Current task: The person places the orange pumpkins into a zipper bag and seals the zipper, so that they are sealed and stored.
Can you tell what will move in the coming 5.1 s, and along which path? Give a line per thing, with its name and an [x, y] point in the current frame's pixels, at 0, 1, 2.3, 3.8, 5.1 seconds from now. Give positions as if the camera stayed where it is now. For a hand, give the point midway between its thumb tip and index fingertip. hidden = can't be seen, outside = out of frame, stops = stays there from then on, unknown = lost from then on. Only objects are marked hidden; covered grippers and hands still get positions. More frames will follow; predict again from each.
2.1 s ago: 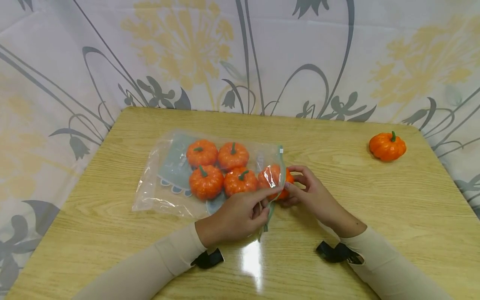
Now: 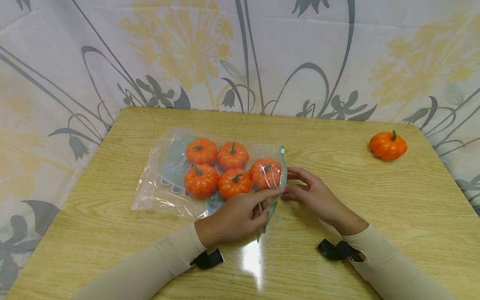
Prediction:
small orange pumpkin: [265, 173] [254, 178] stops
small orange pumpkin: [388, 146] [388, 146] [383, 146] [330, 165] [294, 190]
right hand: [285, 176] [358, 140] [386, 144] [331, 165] [297, 193]

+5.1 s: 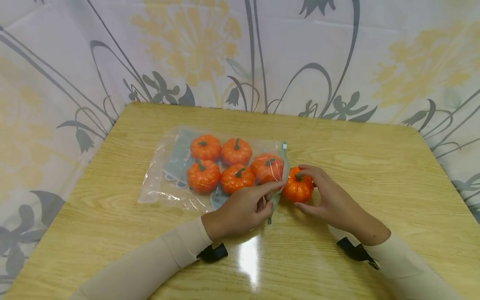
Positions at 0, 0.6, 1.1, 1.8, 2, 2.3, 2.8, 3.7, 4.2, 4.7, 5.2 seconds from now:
small orange pumpkin: [298, 186] [290, 186] [281, 181] [277, 181] [275, 180] [273, 182] [270, 183] stops
left hand: [281, 192] [282, 192] [282, 193] [283, 196] [283, 196] [284, 195] [284, 195] [286, 191] [276, 138] [277, 138] [277, 144]
right hand: [299, 190] [288, 189] [284, 184] [282, 187] [282, 187] [283, 187] [283, 189] [293, 171] [285, 150] [282, 149] [278, 149]

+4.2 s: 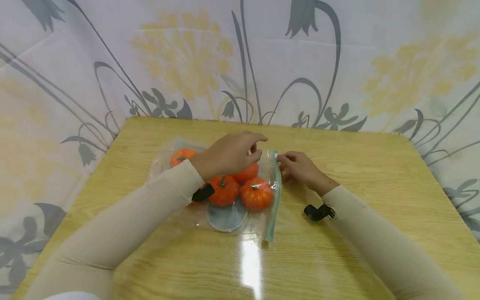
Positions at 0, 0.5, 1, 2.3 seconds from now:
left hand: [267, 148] [269, 148] [269, 154] [259, 137]
right hand: [278, 159] [275, 158] [270, 158] [275, 207]

